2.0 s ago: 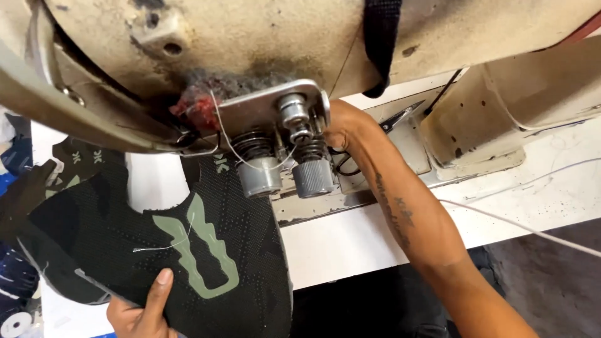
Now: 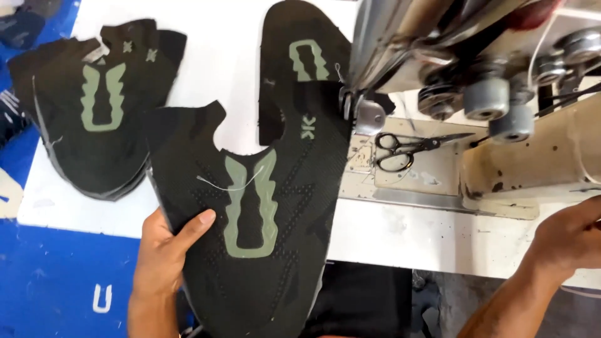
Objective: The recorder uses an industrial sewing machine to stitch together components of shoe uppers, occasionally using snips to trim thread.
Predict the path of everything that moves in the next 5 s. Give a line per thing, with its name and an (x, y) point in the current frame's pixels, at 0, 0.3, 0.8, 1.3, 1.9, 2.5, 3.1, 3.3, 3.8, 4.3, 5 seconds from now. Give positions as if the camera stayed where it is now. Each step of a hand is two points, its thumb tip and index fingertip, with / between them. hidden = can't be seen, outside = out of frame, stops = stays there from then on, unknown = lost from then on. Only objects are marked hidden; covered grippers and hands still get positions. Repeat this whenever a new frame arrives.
black shoe upper with green trim: (252, 211) (251, 215) (254, 214) (253, 208) (257, 179) (269, 124) (276, 77) (278, 62) (241, 69) (225, 152) (275, 162)
red-handled thread snips: hidden hidden hidden (371, 174) (383, 145) (382, 168) (379, 156) (377, 155) (384, 149) (386, 143) (386, 142)
left hand: (208, 216)/(209, 198) (203, 221)/(207, 202) (210, 215)/(219, 201) (212, 213)/(214, 195) (214, 186)/(215, 171) (223, 127)/(224, 110) (229, 73)/(227, 55) (232, 57)/(229, 38) (207, 88)/(197, 70) (242, 194)/(231, 159) (320, 205)/(325, 205)

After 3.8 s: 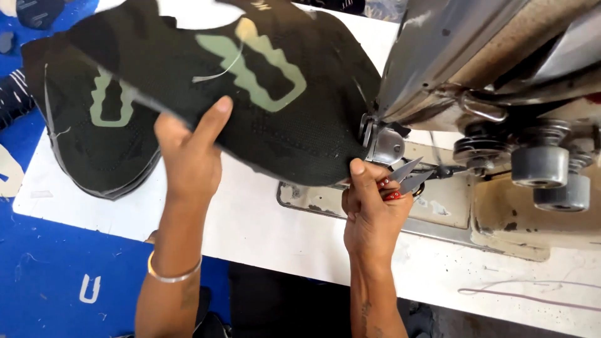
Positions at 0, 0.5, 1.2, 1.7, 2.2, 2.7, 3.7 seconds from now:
black shoe upper with green trim: (258, 84) (234, 166) (284, 179) (304, 154) (318, 140) (319, 128) (323, 79)
red-handled thread snips: (400, 183) (403, 177) (402, 175) (399, 173) (400, 176) (406, 181) (352, 221)
left hand: (225, 106)/(217, 87) (250, 213)/(241, 175) (328, 229)/(332, 228) (278, 209)/(295, 205) (305, 189)/(305, 175) (322, 141)/(303, 148) (74, 58)/(50, 48)
right hand: (360, 165)/(353, 168) (364, 160)/(356, 166) (356, 169)/(371, 188) (355, 166)/(360, 174) (358, 169)/(360, 179) (362, 173)/(361, 177) (332, 220)/(332, 221)

